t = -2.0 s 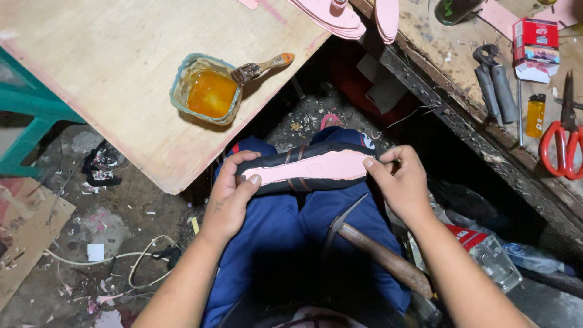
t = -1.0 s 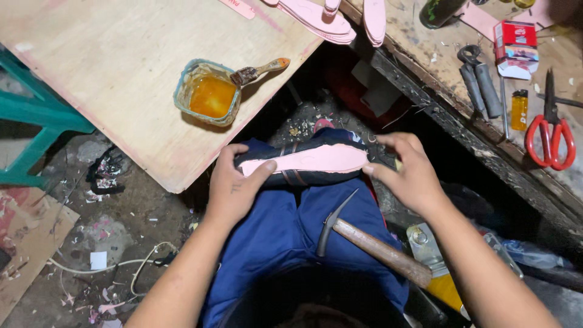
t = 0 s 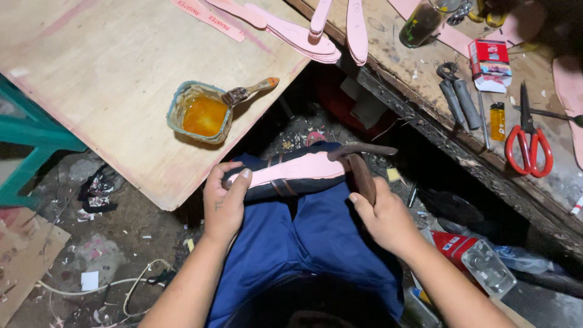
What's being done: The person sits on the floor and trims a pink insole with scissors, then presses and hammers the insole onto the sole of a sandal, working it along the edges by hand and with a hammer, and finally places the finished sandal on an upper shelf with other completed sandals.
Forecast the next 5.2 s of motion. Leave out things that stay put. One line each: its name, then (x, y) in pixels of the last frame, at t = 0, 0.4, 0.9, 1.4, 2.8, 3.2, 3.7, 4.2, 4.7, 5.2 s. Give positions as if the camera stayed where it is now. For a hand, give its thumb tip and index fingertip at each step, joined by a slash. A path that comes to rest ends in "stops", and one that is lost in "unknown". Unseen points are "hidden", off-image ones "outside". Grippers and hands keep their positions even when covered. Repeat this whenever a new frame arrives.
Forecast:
black sandal on wooden last: (287, 173) (288, 175) (290, 173) (289, 173) (293, 172) (295, 173) (292, 172) (294, 174) (300, 171) (218, 181)
wooden-handled cobbler's hammer: (362, 175) (322, 180) (342, 199) (320, 193) (303, 184) (277, 187) (314, 187) (335, 181) (409, 140) (288, 58)
left hand: (247, 175)/(242, 166) (250, 170)/(245, 163) (250, 169)/(244, 163) (254, 170)/(247, 164) (262, 185)/(251, 165) (267, 199)/(253, 167) (265, 190)/(251, 164) (263, 187)/(253, 168) (285, 204)/(274, 152) (210, 219)/(244, 189)
right hand: (354, 197)/(368, 186) (322, 206)/(336, 189) (336, 222)/(350, 211) (326, 216)/(337, 198) (313, 211)/(325, 194) (290, 214)/(299, 191) (318, 199)/(325, 190) (338, 208)/(353, 200) (399, 177)/(400, 151) (301, 90)/(305, 57)

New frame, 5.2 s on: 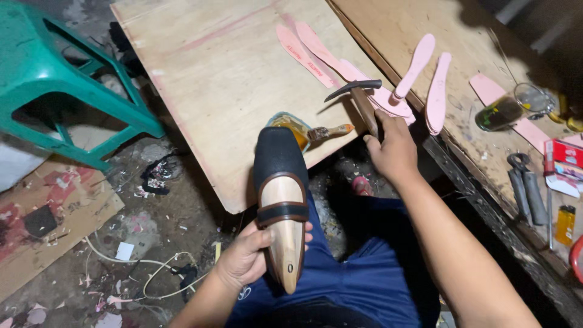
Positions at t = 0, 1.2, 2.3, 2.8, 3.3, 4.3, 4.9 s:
black sandal on wooden last: (281, 200) (355, 139) hidden hidden hidden hidden hidden
black sandal on wooden last: hidden hidden hidden hidden outside (326, 232) (333, 235)
pink insole with red lettering: (304, 57) (304, 57) (304, 57) (304, 57) (304, 57) (302, 57) (443, 199)
left hand: (269, 232)/(298, 213) (327, 177)/(327, 148) unknown
right hand: (368, 140)/(380, 113) (431, 104)/(418, 111) (397, 89)/(409, 64) (396, 87)/(410, 59) (401, 81)/(411, 61) (326, 90)/(333, 86) (511, 190)/(502, 194)

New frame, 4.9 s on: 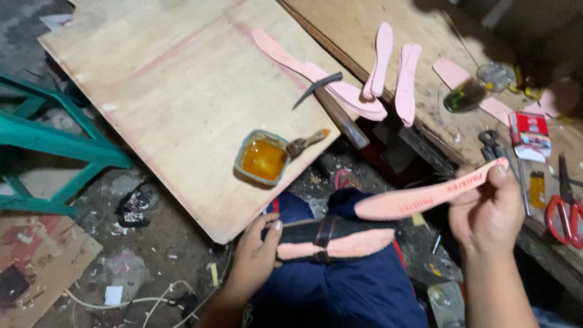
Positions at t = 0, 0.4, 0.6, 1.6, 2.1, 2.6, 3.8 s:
black sandal on wooden last: (330, 241) (332, 225) (336, 226) (333, 232) (336, 230) (332, 230) (339, 231)
pink insole with red lettering: (430, 193) (389, 270) (374, 256) (343, 239) (342, 234) (341, 232) (349, 237)
left hand: (276, 226)/(277, 216) (297, 232)/(291, 203) (300, 236)/(295, 206) (301, 236)/(296, 212) (292, 233)/(290, 212) (289, 234)/(288, 214) (319, 238)/(292, 219)
right hand: (488, 170)/(481, 175) (394, 266)/(370, 259) (377, 268)/(355, 243) (350, 251)/(340, 226) (390, 224)/(393, 207) (387, 224)/(392, 226) (362, 177)/(375, 147)

